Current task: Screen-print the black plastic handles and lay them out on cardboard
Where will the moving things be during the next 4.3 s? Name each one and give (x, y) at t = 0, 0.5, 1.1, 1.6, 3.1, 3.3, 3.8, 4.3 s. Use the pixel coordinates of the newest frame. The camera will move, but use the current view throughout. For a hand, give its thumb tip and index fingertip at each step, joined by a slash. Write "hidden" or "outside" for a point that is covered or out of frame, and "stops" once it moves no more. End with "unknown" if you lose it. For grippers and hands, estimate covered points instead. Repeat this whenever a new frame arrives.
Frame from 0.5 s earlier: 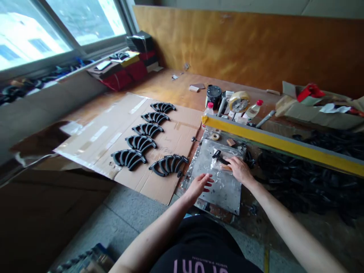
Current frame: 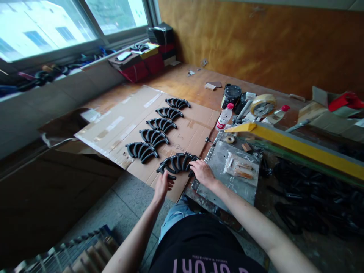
bunch of black plastic handles: (177, 163) (176, 161) (175, 158) (175, 156) (175, 153) (175, 150) (197, 113) (197, 106)
black plastic handle: (167, 175) (153, 173) (152, 174) (152, 174) (152, 174) (152, 174) (152, 174) hidden
left hand: (169, 170)/(173, 178) (164, 174)/(163, 175) (173, 167)/(170, 169) (174, 165)/(169, 168) (168, 161)/(170, 164) (170, 160)/(171, 160) (183, 148)/(184, 152) (183, 149)/(184, 152)
right hand: (190, 168)/(189, 166) (183, 163)/(185, 159) (185, 162)/(186, 158) (178, 165)/(184, 158) (173, 166)/(173, 161) (174, 162)/(175, 159) (190, 120)/(194, 118) (190, 114)/(194, 109)

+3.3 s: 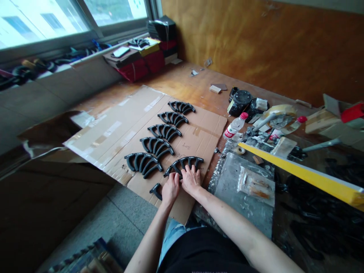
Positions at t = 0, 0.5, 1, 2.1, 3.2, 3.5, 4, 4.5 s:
hinged screen-printing frame: (299, 168) (299, 168) (299, 168) (299, 168) (276, 167) (255, 203) (244, 198) (254, 205)
small wooden squeegee: (284, 148) (284, 148) (284, 148) (284, 148) (284, 148) (284, 148) (261, 182) (265, 189)
bunch of black plastic handles: (184, 165) (204, 120) (205, 111) (210, 117) stops
black plastic handle: (156, 191) (156, 191) hidden (159, 190) hidden hidden (200, 175) (200, 175)
black plastic handle: hidden hidden hidden (310, 218) (258, 186) hidden hidden hidden
left hand: (177, 175)/(177, 175) (191, 160)/(191, 164) (190, 161)/(190, 164) (173, 201)/(169, 199) (270, 160)/(265, 156) (248, 179)/(241, 175) (233, 186)/(223, 173) (240, 189)/(225, 173)
right hand: (182, 178)/(182, 174) (197, 127)/(201, 125) (196, 120)/(200, 115) (305, 219)/(304, 215) (272, 184)/(276, 177) (318, 187)/(322, 176) (268, 187)/(263, 186) (267, 193)/(263, 190)

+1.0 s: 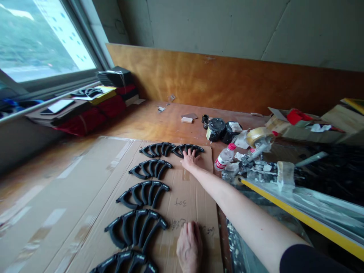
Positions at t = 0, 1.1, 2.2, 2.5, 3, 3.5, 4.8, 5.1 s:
hinged screen-printing frame: (299, 206) (299, 206) (346, 222) outside (298, 264) outside outside outside
small wooden squeegee: (286, 174) (286, 174) (286, 174) (286, 174) (288, 223) (300, 234) (286, 174) (286, 174)
bunch of black plastic handles: (188, 150) (196, 154) stops
black plastic handle: hidden outside hidden hidden (222, 254) stops
black plastic handle: hidden (344, 237) (286, 227) hidden hidden hidden hidden (225, 269)
black plastic handle: hidden hidden hidden hidden hidden hidden (345, 245) (319, 232)
left hand: (194, 227)/(195, 230) outside (330, 236)/(302, 214) (308, 266)/(279, 242) (271, 257)/(245, 231) (288, 266)/(249, 233) unknown
right hand: (181, 161)/(183, 154) (341, 242)/(337, 237) (298, 219)/(293, 204) (338, 206)/(330, 189) (302, 230)/(295, 230) (308, 243)/(302, 240) (347, 246)/(332, 239) (317, 231)/(312, 233)

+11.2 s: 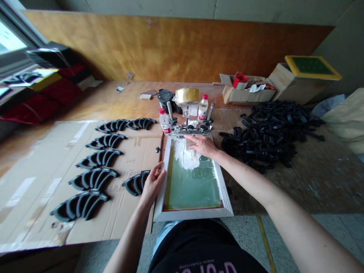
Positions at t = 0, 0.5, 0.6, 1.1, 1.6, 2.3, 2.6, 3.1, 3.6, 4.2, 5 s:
hinged screen-printing frame: (192, 176) (193, 140) (192, 141) (192, 141) (192, 141) (192, 177) (192, 175) (191, 175) (193, 165) (188, 140) (188, 140)
small wooden squeegee: (191, 143) (191, 124) (191, 124) (191, 124) (191, 124) (191, 124) (192, 147) (191, 163) (191, 126) stops
black plastic handle: hidden (195, 160) (195, 160) (125, 201) (125, 198) (126, 195) stops
black plastic handle: hidden hidden hidden (238, 171) (200, 160) hidden hidden hidden hidden (172, 178) hidden
left hand: (165, 170)/(163, 164) (149, 137)/(156, 134) (166, 152)/(171, 152) (129, 195)/(137, 198) unknown
right hand: (191, 148)/(186, 140) (205, 153)/(205, 149) (196, 164)/(195, 159) (236, 174)/(232, 170) (206, 162)/(202, 159) (207, 142)/(205, 134) (192, 151)/(191, 151) (195, 162)/(191, 164) (210, 130)/(209, 126) (188, 182)/(188, 181) (206, 162)/(203, 159)

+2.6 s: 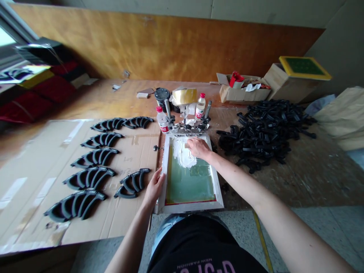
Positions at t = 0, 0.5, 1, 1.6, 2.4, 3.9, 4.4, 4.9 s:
hinged screen-printing frame: (189, 171) (189, 172) (190, 160) (186, 136) (186, 136) (190, 170) (190, 171) (199, 132)
small wooden squeegee: (189, 144) (189, 160) (189, 123) (189, 123) (189, 123) (190, 152) (190, 130) (193, 119)
black plastic handle: hidden hidden hidden (170, 176) hidden (118, 202) (118, 202) hidden
left hand: (165, 173)/(163, 168) (164, 173)/(163, 169) (146, 153)/(157, 153) (171, 176)/(175, 180) (140, 162)/(143, 168) (164, 173)/(163, 170) (158, 168)/(159, 164) (150, 138)/(155, 136)
right hand: (189, 148)/(188, 148) (192, 159)/(188, 161) (207, 128)/(206, 123) (186, 179)/(186, 178) (203, 159)/(200, 156) (191, 157)/(190, 160) (189, 134)/(185, 123) (201, 156)/(199, 152)

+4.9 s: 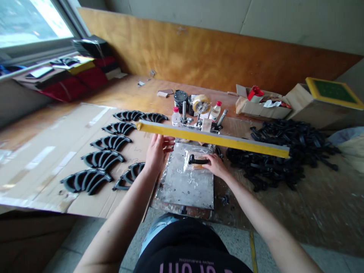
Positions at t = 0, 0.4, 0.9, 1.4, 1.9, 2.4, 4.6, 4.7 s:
hinged screen-printing frame: (209, 138) (229, 134) stops
black plastic handle: (197, 161) (157, 176) (117, 200) (108, 200) stops
bunch of black plastic handles: (130, 176) (130, 176) (133, 175) (130, 172) (130, 169) (129, 166) (156, 127) (156, 127)
left hand: (165, 134)/(169, 133) (154, 176)/(163, 181) (117, 196)/(121, 202) (131, 182)/(129, 179) (132, 179)/(130, 176) (125, 178)/(126, 174) (145, 184)/(138, 179) (144, 185)/(138, 180)
right hand: (207, 161)/(206, 157) (164, 179)/(163, 177) (140, 176)/(144, 171) (142, 172)/(144, 169) (139, 173)/(142, 167) (130, 177)/(132, 176) (230, 168)/(229, 164) (231, 174)/(230, 169)

